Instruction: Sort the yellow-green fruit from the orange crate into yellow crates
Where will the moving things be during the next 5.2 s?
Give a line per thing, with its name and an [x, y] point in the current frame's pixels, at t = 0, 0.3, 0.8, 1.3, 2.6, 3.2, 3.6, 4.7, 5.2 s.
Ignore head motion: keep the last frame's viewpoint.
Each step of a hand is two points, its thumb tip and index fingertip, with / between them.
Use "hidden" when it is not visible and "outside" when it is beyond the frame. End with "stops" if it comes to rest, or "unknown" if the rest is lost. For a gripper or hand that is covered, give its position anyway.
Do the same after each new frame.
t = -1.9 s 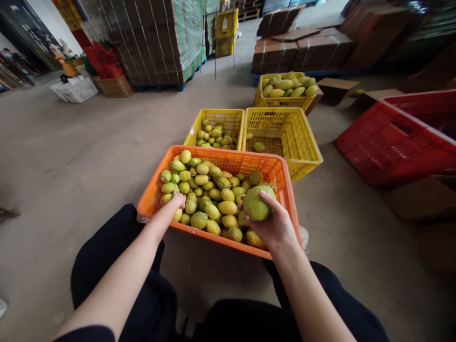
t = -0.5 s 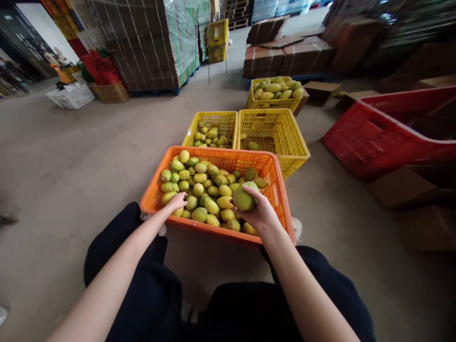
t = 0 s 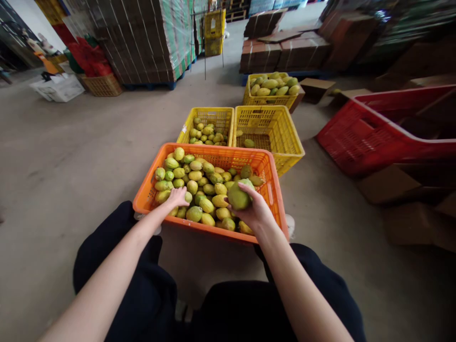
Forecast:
large green papaya: [239, 195] [229, 197] [223, 199] [214, 200] [217, 202] [217, 201] [216, 199] [220, 195] [219, 193]
pale yellow papaya: [187, 197] [189, 179] [203, 208] [191, 197] [192, 201] [191, 196] [190, 191] [185, 184] [187, 183]
left hand: [189, 204]/[187, 193] [186, 181]/[189, 177] [201, 197]/[207, 200] [204, 211]/[196, 187] [203, 217]/[196, 199] [199, 210]/[192, 186] [181, 182]/[193, 181] [182, 175]/[188, 167] [177, 171]/[188, 169]
right hand: [236, 183]/[238, 186] [226, 185]/[226, 186] [225, 189]/[223, 188] [206, 212]/[214, 190] [212, 208]/[216, 192] [206, 210]/[216, 189] [220, 195]/[217, 190] [227, 181]/[215, 181] [227, 179]/[217, 180]

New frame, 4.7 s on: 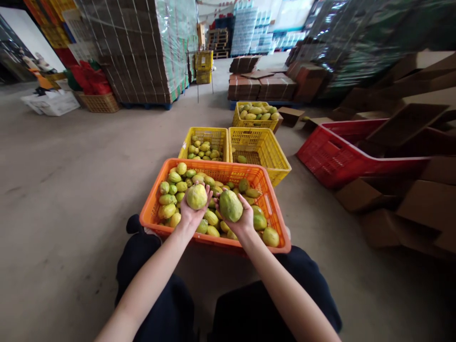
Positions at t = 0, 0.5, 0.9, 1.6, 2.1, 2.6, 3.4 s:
pale yellow papaya: [196, 197] [197, 195] [201, 202] [200, 205] [203, 205] [205, 207] [202, 202]
left hand: [193, 188]/[197, 181] [188, 185]/[198, 183] [192, 189]/[200, 189] [192, 193]/[200, 193] [201, 198]/[202, 198] [207, 201]/[205, 200] [212, 209]/[194, 195]
right hand: [236, 193]/[224, 193] [234, 192]/[226, 192] [228, 193]/[224, 194] [229, 200]/[225, 200] [228, 200]/[226, 200] [226, 198]/[224, 198] [220, 213]/[233, 197]

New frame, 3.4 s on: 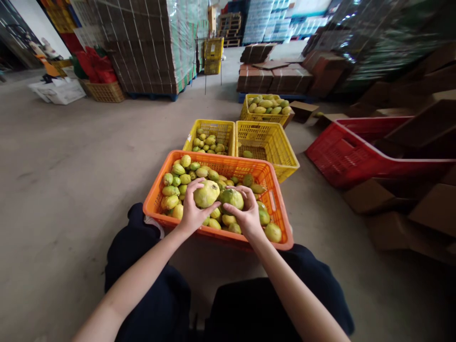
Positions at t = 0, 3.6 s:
left hand: [216, 201]/[199, 187] [206, 198]/[210, 194]
right hand: [224, 205]/[238, 190] [239, 228]/[237, 220]

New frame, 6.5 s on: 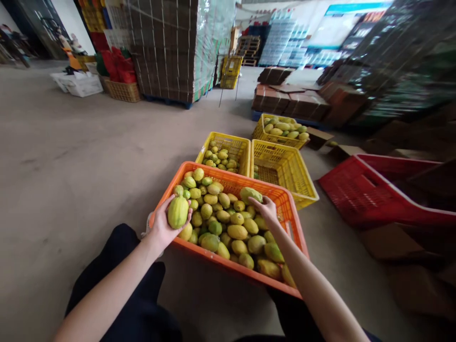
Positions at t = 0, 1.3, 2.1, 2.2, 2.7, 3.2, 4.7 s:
striped yellow-green papaya: [177, 212] [235, 242] [233, 227] [232, 229] [226, 241] [230, 247] [220, 221]
bumpy yellow-green papaya: [251, 196] [260, 249] [253, 245] [253, 246] [252, 252] [256, 257] [253, 235]
left hand: [176, 198]/[183, 197] [237, 225]/[227, 242] [235, 225]/[226, 216] [238, 231]/[227, 216] [226, 224]/[229, 234] [232, 236]/[238, 241] [213, 208]/[227, 210]
right hand: [248, 198]/[252, 199] [267, 232]/[258, 234] [260, 227]/[250, 227] [260, 229]/[250, 230] [258, 236]/[243, 236] [262, 242]/[246, 240] [261, 218]/[249, 222]

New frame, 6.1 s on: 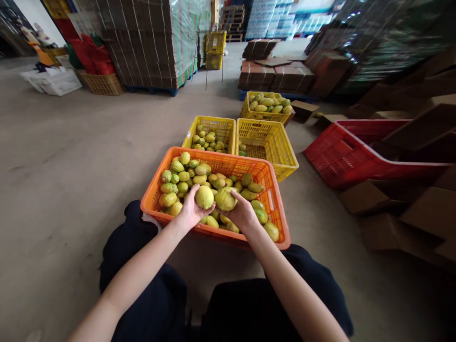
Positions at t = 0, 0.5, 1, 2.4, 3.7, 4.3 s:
striped yellow-green papaya: [204, 197] [208, 208] [208, 213] [222, 203] stops
bumpy yellow-green papaya: [226, 199] [215, 195] [206, 190] [202, 206] [202, 198] [201, 199]
left hand: [198, 185]/[207, 189] [205, 192]/[212, 193] [195, 182]/[208, 182] [197, 189]/[211, 200] [198, 181]/[202, 184] [193, 187]/[203, 193]
right hand: [228, 191]/[226, 189] [219, 198]/[215, 185] [201, 226]/[205, 197] [216, 210]/[220, 191] [221, 203]/[228, 197] [222, 194]/[221, 197]

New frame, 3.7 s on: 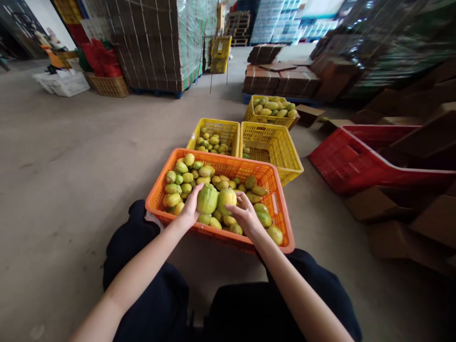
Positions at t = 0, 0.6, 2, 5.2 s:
striped yellow-green papaya: [227, 200] [225, 202] [241, 205] hidden
left hand: [204, 182]/[208, 185] [198, 188]/[208, 195] [197, 182]/[212, 185] [194, 210]/[195, 202]
right hand: [226, 204]/[233, 199] [227, 195]/[225, 198] [242, 193]/[235, 194] [235, 208]/[235, 206]

